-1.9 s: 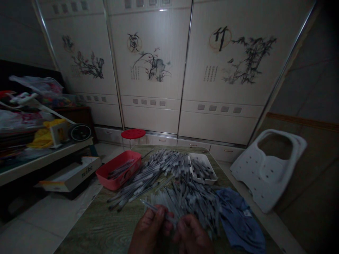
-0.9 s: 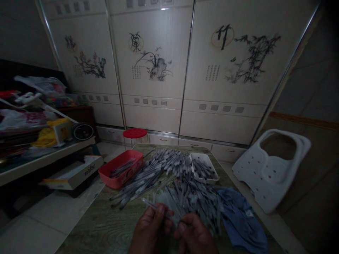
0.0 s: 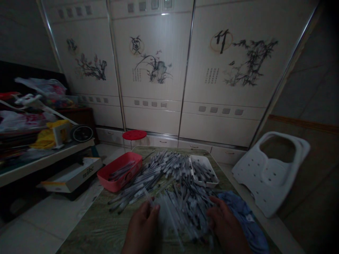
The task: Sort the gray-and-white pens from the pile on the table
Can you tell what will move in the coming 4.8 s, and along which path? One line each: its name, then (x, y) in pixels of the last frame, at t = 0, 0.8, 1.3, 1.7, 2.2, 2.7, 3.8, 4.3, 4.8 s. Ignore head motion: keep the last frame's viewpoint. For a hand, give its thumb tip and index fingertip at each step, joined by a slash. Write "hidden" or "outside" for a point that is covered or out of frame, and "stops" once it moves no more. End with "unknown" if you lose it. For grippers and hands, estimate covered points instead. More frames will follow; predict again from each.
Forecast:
gray-and-white pen: hidden hidden hidden hidden (138, 198) (140, 201) (145, 201) (156, 215) (136, 204)
left hand: (160, 205)/(156, 200) (142, 209)/(144, 201) (134, 215)/(136, 203) (127, 217)/(132, 209) (123, 217)/(129, 211) (128, 213)/(131, 204) (151, 219)/(151, 220) (156, 212)/(161, 216) (139, 205)/(141, 205)
right hand: (210, 208)/(208, 200) (175, 183)/(170, 180) (155, 189)/(156, 182) (154, 192)/(154, 185) unknown

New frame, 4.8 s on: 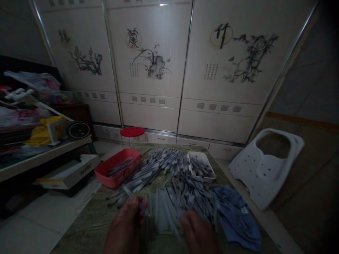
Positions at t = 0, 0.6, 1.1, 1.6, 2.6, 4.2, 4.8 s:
gray-and-white pen: hidden hidden hidden (165, 200) (156, 206) (159, 208) (160, 205)
left hand: (137, 199)/(139, 200) (161, 211)/(164, 205) (163, 215)/(170, 207) (170, 210)/(167, 204) (166, 206)/(170, 213) (170, 213)/(170, 207) (164, 209)/(169, 202)
right hand: (183, 219)/(179, 225) (194, 203)/(187, 216) (188, 209)/(186, 230) (186, 208)/(180, 226) (176, 218)/(172, 227) (177, 216)/(172, 228) (175, 220)/(174, 233)

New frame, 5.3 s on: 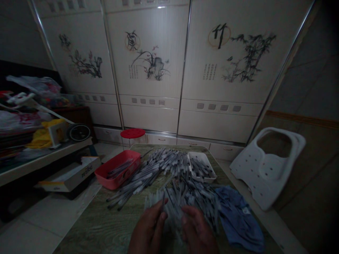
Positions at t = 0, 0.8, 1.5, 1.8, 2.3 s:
gray-and-white pen: (163, 203) (172, 206) (136, 192) (156, 193) hidden
left hand: (164, 215)/(167, 201) (171, 219)/(175, 206) (146, 195)/(145, 191) (158, 202)/(158, 192) (153, 206)/(155, 197)

